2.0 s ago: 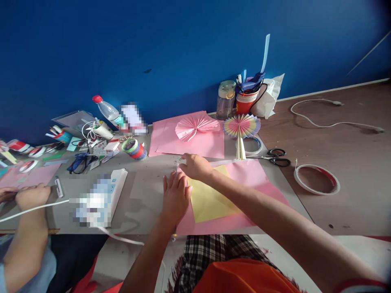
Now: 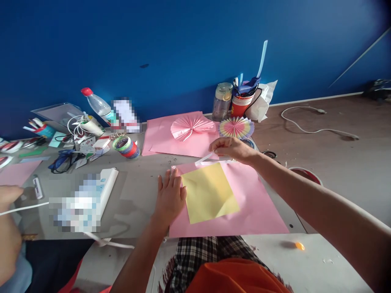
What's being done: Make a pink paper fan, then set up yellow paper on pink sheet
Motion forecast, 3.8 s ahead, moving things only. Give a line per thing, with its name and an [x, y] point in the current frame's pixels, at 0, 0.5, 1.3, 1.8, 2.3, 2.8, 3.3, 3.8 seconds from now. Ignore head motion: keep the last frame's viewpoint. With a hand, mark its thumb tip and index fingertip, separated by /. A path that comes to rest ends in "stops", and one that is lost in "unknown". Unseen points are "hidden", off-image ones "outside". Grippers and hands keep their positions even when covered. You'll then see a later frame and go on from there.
white tape backing strip: [205, 159] [219, 159] [208, 158] [206, 162] [212, 166] [219, 170] [222, 168] [222, 168]
large pink paper sheet: [226, 201] [226, 201] [226, 201] [226, 201] [216, 213] stops
yellow paper square: [210, 193] [210, 193] [210, 193] [210, 193] [202, 203] [203, 205] [201, 207] [196, 216]
left hand: [181, 188]/[182, 181] [182, 188]/[181, 181] [181, 187]/[183, 183] [182, 187]/[182, 176] [175, 194]/[176, 183] [175, 194]/[177, 184] [173, 197]/[173, 184] [176, 199]/[170, 184]
right hand: [214, 153]/[212, 152] [237, 153]/[235, 152] [221, 167]/[213, 164] [214, 160]/[210, 162] unknown

